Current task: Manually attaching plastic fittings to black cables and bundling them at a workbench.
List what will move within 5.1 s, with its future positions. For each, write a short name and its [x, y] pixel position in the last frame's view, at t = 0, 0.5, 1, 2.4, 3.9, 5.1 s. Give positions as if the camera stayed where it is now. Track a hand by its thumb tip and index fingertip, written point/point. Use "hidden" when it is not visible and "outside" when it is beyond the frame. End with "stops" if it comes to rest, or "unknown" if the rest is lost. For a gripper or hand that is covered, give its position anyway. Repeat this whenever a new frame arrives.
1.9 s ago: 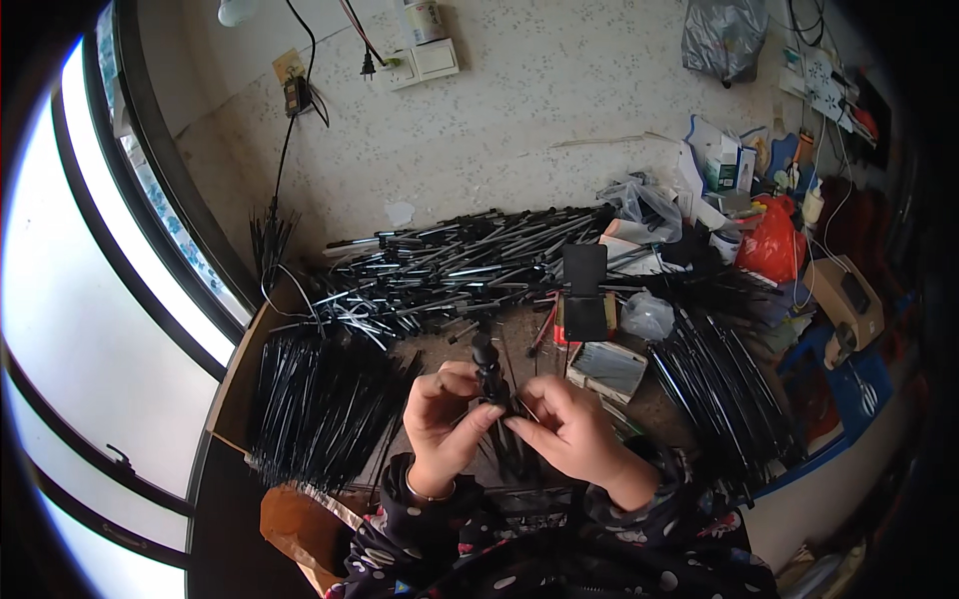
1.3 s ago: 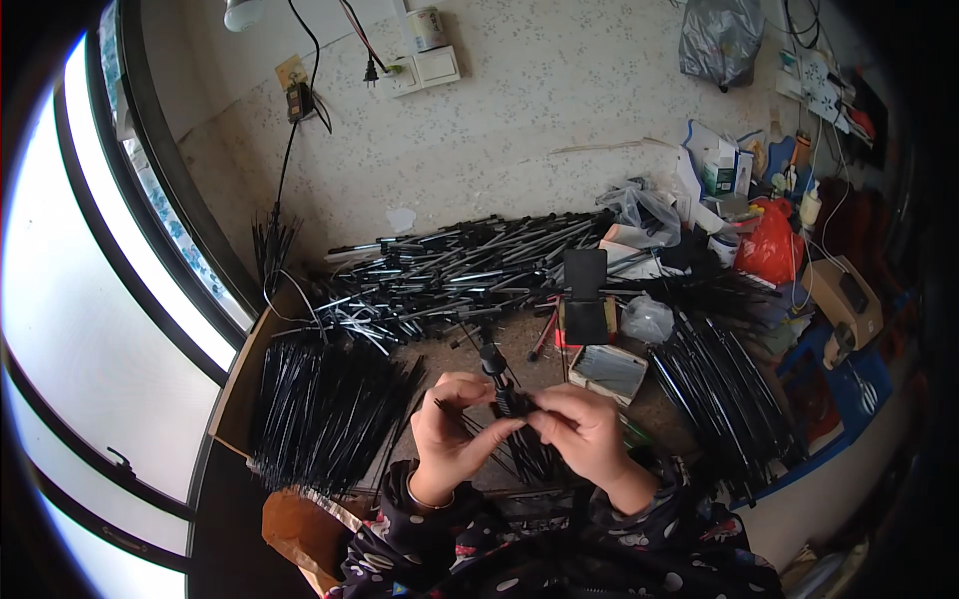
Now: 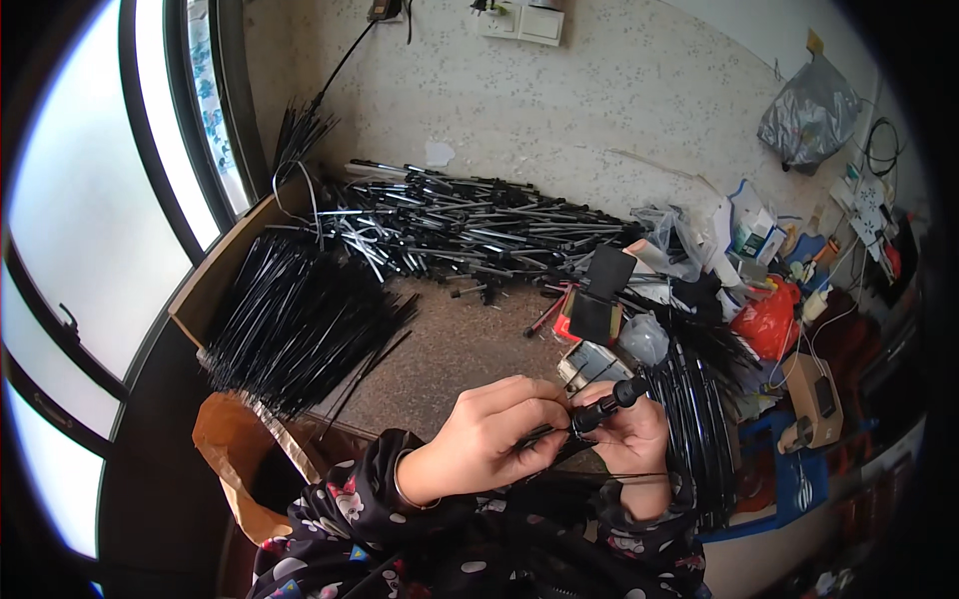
black umbrella frame (shaft with ribs): [584, 418] [575, 418] [575, 417] [522, 403] [477, 391] [499, 393]
green-handled pincers: [642, 429] [642, 429] [642, 429] [642, 429] [566, 430] [532, 496]
left hand: [553, 430]/[560, 419] [543, 438]/[547, 426] [547, 431]/[539, 420] [537, 430]/[536, 390] [528, 424]/[529, 380] [514, 412]/[527, 394]
right hand: [572, 437]/[585, 400] [565, 431]/[591, 410] [559, 437]/[587, 427] [537, 424]/[546, 414] [560, 489]/[561, 464] [556, 538]/[524, 535]

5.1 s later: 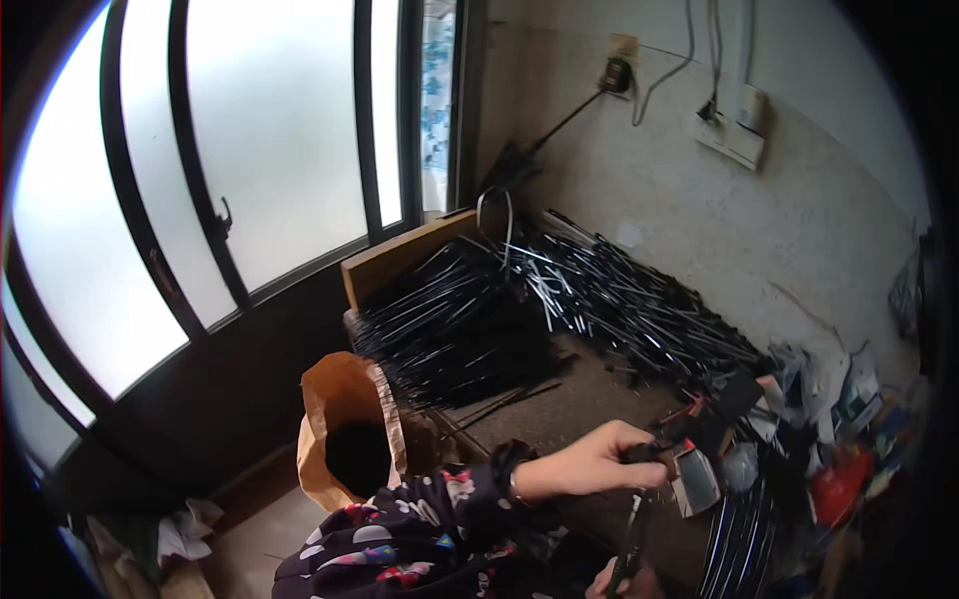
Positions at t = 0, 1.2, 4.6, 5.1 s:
green-handled pincers: [629, 542] [617, 538] [661, 508] [661, 508]
left hand: [656, 467]/[664, 460] [658, 494]/[652, 463] unknown
right hand: [619, 589]/[591, 580] [595, 564]/[591, 553] unknown

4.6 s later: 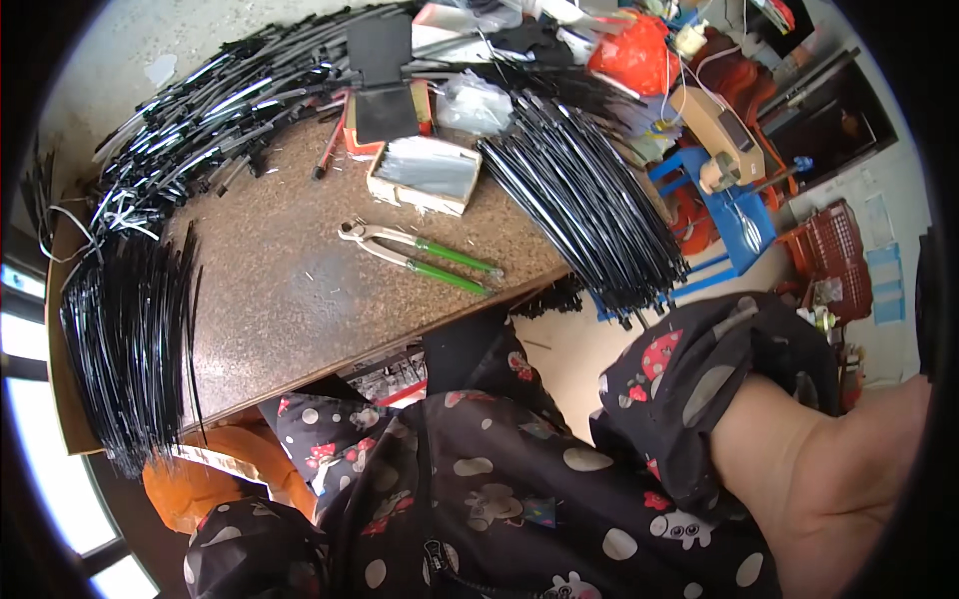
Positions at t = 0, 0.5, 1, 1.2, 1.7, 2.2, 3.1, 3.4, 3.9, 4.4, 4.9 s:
green-handled pincers: [420, 255] [420, 255] [420, 255] [420, 255] [404, 244] [400, 249] [442, 244] stops
bundle of black umbrella ribs: hidden hidden hidden hidden [201, 328] [175, 330] [362, 237] [384, 257] [359, 296] [332, 272] [317, 251]

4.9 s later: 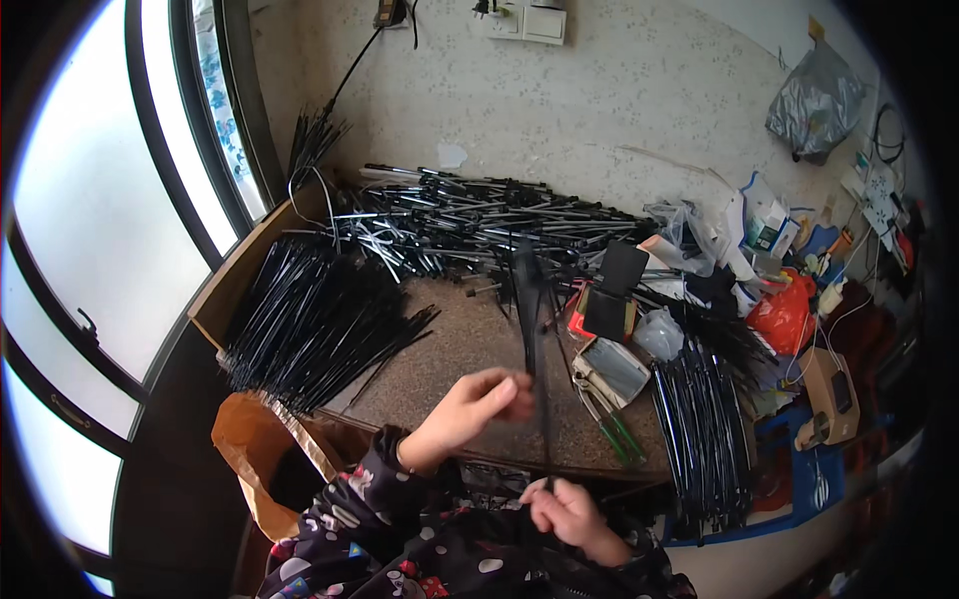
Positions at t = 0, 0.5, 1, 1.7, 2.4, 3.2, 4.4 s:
bundle of black umbrella ribs: [538, 382] [551, 410] [548, 409] [537, 398] [533, 402] [524, 403] [520, 409]
left hand: [512, 375]/[530, 385] [564, 467]/[571, 466] [539, 469]/[539, 448] [530, 426]/[552, 395] [527, 433]/[544, 417] [494, 409]/[508, 400] [481, 423]/[497, 411]
right hand: [538, 489]/[525, 494] [595, 414]/[612, 365] [557, 360]/[560, 362] [542, 440]/[558, 443] [530, 445]/[530, 455] [561, 428]/[560, 426] [549, 452]/[549, 458]

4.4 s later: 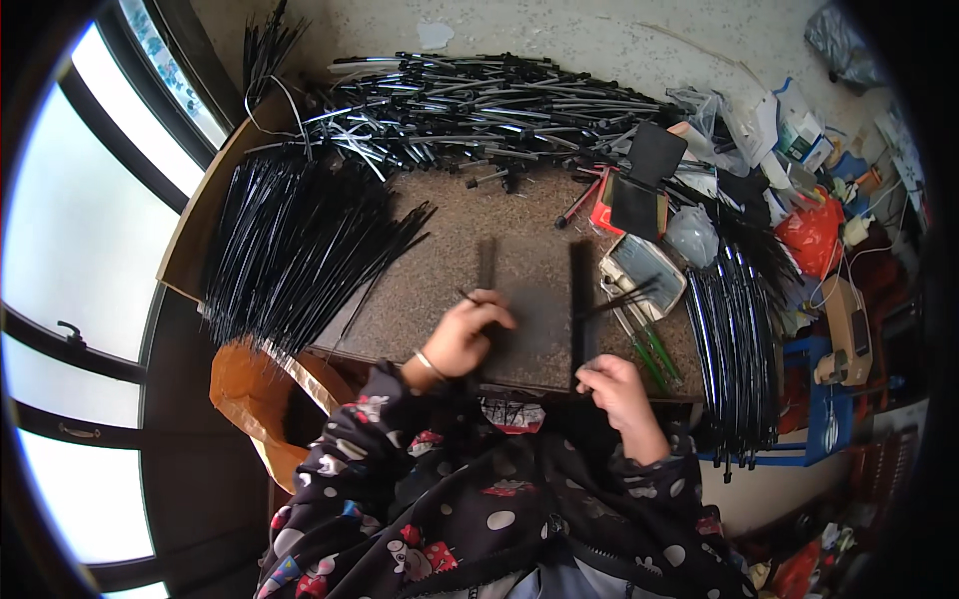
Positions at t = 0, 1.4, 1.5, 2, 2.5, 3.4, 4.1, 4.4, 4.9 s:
bundle of black umbrella ribs: [539, 322] [551, 353] [559, 311] [559, 308] [558, 316] [558, 318] [557, 327] stops
thin binding wire: hidden hidden hidden [617, 289] [591, 304] hidden [581, 328] [574, 328] [567, 327]
left hand: [495, 342]/[513, 328] [586, 349]/[594, 341] [590, 346]/[599, 339] [591, 316]/[599, 311] [589, 326]/[597, 319] [578, 360]/[586, 350] [574, 351]/[585, 340] stops
right hand: [575, 372]/[575, 379] [558, 278]/[554, 254] [614, 255]/[613, 245] [636, 290]/[635, 278] [615, 321]/[608, 304] [578, 333]/[572, 295] [611, 336]/[607, 325] [608, 334]/[603, 324] [605, 337]/[594, 326]

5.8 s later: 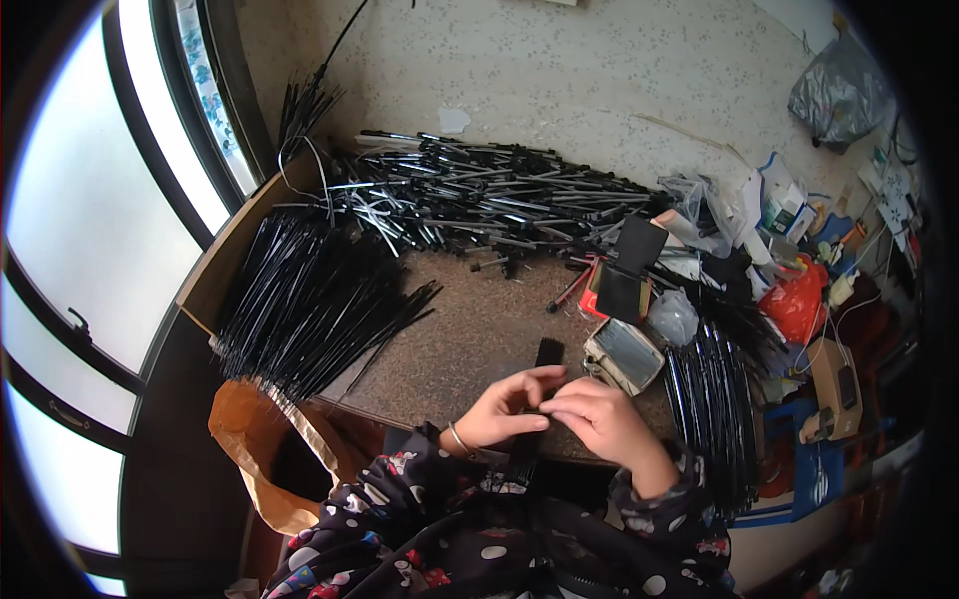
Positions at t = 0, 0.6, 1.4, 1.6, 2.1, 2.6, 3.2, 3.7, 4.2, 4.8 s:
bundle of black umbrella ribs: [536, 404] [538, 445] [500, 462] [476, 468] [479, 471] [482, 473] [568, 376] [667, 383] [670, 382] [637, 374]
metal umbrella shaft with black fittings: hidden hidden hidden hidden hidden hidden hidden hidden [414, 171] [507, 326]
thin binding wire: [535, 410] [535, 509] [483, 521] [426, 531] [432, 539] [439, 546] hidden hidden hidden hidden
thin binding wire: hidden hidden hidden hidden [540, 417] [537, 393] [530, 345] hidden hidden hidden
left hand: [555, 426]/[564, 417] [513, 521]/[569, 494] [503, 501]/[526, 454] [489, 510]/[511, 456] unknown
right hand: [559, 413]/[546, 389] [529, 406]/[524, 371] [627, 373]/[625, 367] [574, 426]/[568, 416] [556, 438]/[554, 424] [580, 437]/[578, 430] [570, 415]/[570, 383] [692, 397]/[654, 361] [693, 386]/[654, 355] [661, 353]/[655, 320]

